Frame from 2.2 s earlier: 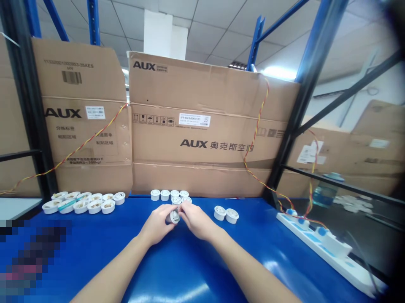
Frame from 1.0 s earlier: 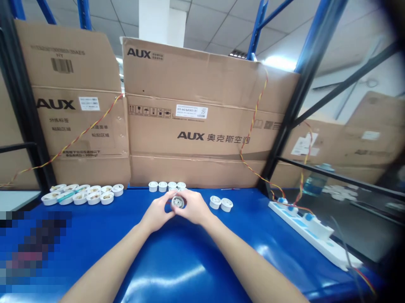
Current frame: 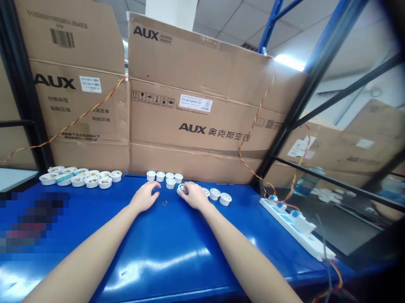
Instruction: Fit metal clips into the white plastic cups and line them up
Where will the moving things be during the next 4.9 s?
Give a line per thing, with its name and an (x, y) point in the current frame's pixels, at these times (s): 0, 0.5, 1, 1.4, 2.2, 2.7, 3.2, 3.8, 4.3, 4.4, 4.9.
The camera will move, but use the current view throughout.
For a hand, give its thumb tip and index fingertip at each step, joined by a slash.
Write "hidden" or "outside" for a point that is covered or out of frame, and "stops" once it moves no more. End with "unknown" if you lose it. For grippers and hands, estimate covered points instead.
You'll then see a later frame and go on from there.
white plastic cup: (182, 189) (164, 186) (156, 184) (159, 184) (169, 193) (171, 192) (171, 192) (171, 192) (186, 192) (191, 192) (202, 192)
left hand: (158, 191)/(161, 189) (165, 192)/(166, 181) (159, 189)/(158, 180) (160, 190)/(161, 179) (171, 199)/(174, 186) (172, 198)/(175, 186) (173, 198)/(175, 186) (173, 198)/(175, 185) (166, 194)/(166, 180) (162, 191)/(163, 179) (158, 191)/(162, 183)
right hand: (182, 193)/(186, 193) (169, 196)/(171, 189) (167, 206)/(165, 207) (171, 203)/(170, 205) (174, 190)/(174, 193) (173, 188)/(176, 187) (173, 188)/(176, 186) (174, 186)/(175, 186) (181, 193)/(184, 187) (188, 192)/(191, 189) (171, 195)/(170, 180)

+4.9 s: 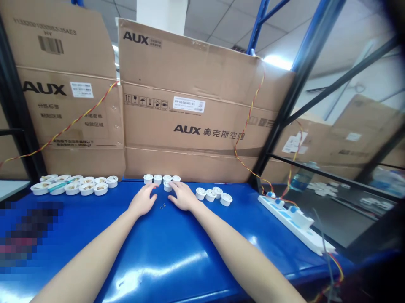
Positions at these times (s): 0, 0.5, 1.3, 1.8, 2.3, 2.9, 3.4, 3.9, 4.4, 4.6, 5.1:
white plastic cup: (168, 186) (156, 194) (155, 195) (156, 195) (156, 195) hidden hidden (154, 191) (161, 189) (161, 190) (165, 189)
left hand: (155, 194)/(160, 186) (156, 198)/(163, 190) (157, 199)/(163, 190) (157, 199)/(163, 190) (156, 197)/(163, 190) (169, 196)/(169, 194) (169, 194)/(167, 196) (159, 196)/(155, 185) (161, 193)/(163, 186) (161, 193)/(162, 185) (164, 194)/(165, 184)
right hand: (169, 198)/(168, 183) (165, 208)/(166, 204) (167, 206)/(166, 206) (167, 201)/(161, 201) (164, 204)/(162, 204) (169, 193)/(169, 198) (169, 193)/(169, 197) (168, 189)/(168, 193) (164, 190)/(162, 191) (164, 190)/(163, 192) (160, 193)/(164, 183)

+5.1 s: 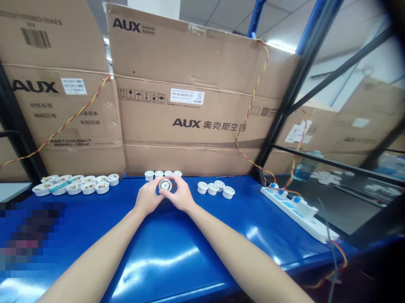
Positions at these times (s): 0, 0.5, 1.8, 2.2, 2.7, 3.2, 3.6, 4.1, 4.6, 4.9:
white plastic cup: (165, 185) (188, 184) (198, 184) stops
white plastic cup: (177, 174) (177, 174) (153, 189) (154, 190) (154, 189) (152, 185) (161, 188) (164, 189) (168, 186) (189, 186)
left hand: (165, 190)/(166, 180) (159, 190)/(158, 179) (157, 193)/(161, 184) (158, 193)/(161, 185) (158, 194)/(161, 184) (156, 191)/(156, 181) (162, 193)/(165, 184) (166, 193)/(168, 184) (165, 195)/(167, 179) (157, 192)/(164, 194)
right hand: (161, 189)/(164, 179) (184, 186)/(189, 182) (169, 201)/(163, 200) (167, 202)/(163, 202) (168, 201)/(165, 201) (168, 198)/(168, 198) (165, 188)/(166, 189) (164, 190)/(170, 187) (164, 192)/(165, 180) (187, 186)/(189, 183)

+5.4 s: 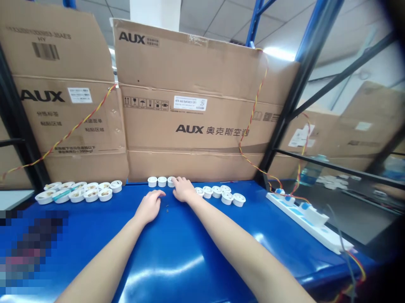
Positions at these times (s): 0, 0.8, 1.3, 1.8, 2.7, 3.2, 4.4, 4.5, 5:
white plastic cup: (171, 181) (160, 194) hidden hidden (166, 194) (167, 196) (170, 193) (169, 192) (188, 190)
left hand: (158, 197)/(166, 195) (159, 200)/(166, 186) (167, 198)/(168, 199) (168, 198)/(168, 198) (166, 198)/(170, 188) (169, 199)/(172, 189) (169, 200)/(169, 182) (167, 200)/(168, 181) (157, 192)/(153, 178)
right hand: (174, 189)/(172, 180) (169, 203)/(168, 205) (170, 196)/(169, 200) (170, 195)/(170, 198) (169, 193)/(169, 196) (169, 194)/(171, 195) (166, 199)/(169, 188) (164, 200)/(166, 186) (183, 193)/(186, 189)

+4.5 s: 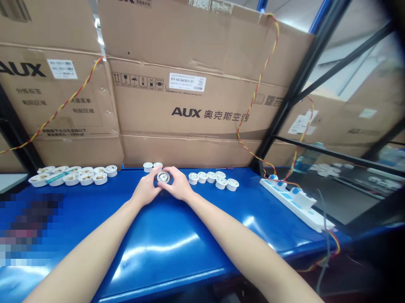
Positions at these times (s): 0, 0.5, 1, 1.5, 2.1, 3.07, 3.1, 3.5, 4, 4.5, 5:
white plastic cup: (163, 177) (185, 175) (189, 176) stops
white plastic cup: (148, 167) (148, 167) (147, 170) (151, 177) (152, 179) (156, 180) (156, 180) (158, 179) (162, 180) (164, 179) (167, 176)
left hand: (162, 185)/(163, 166) (152, 177)/(149, 164) (150, 173)/(147, 170) (154, 181)/(152, 173) (156, 183)/(155, 175) (160, 185)/(162, 176) (160, 185)/(162, 176) (159, 185)/(163, 174) (164, 184)/(165, 174) (166, 183)/(167, 176) (161, 184)/(164, 170)
right hand: (159, 184)/(161, 171) (179, 178)/(182, 174) (168, 184)/(167, 183) (162, 196)/(161, 194) (165, 194)/(163, 193) (165, 189)/(164, 189) (165, 189)/(163, 190) (165, 180)/(165, 180) (166, 178)/(166, 178) (164, 180)/(172, 177) (163, 181)/(165, 171)

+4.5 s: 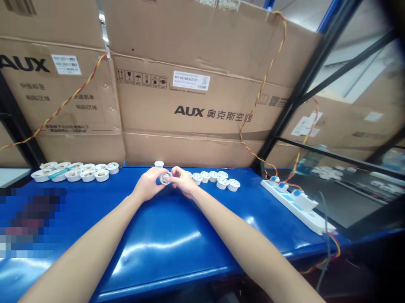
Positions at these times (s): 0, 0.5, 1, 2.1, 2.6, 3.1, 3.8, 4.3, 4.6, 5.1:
white plastic cup: (166, 178) (169, 174) (182, 175) (185, 175) (185, 175) hidden hidden hidden (184, 176) (171, 179)
white plastic cup: (159, 164) (159, 164) (159, 166) hidden (159, 178) (164, 181) (163, 183) (163, 181) (162, 180) (159, 179)
left hand: (167, 181)/(169, 174) (162, 182)/(165, 168) (160, 173)/(159, 163) (167, 181)/(168, 181) (167, 181)/(167, 175) (165, 187)/(168, 175) (167, 189)/(169, 179) (163, 187)/(167, 177) (161, 185)/(165, 177) (160, 185)/(162, 174)
right hand: (166, 178)/(173, 176) (164, 179)/(166, 170) (180, 177)/(179, 171) (167, 179)/(168, 184) (168, 174)/(168, 179) (168, 177)/(167, 178) (165, 181)/(164, 182) (169, 180)/(165, 179) (183, 172)/(182, 167) (170, 185)/(170, 169)

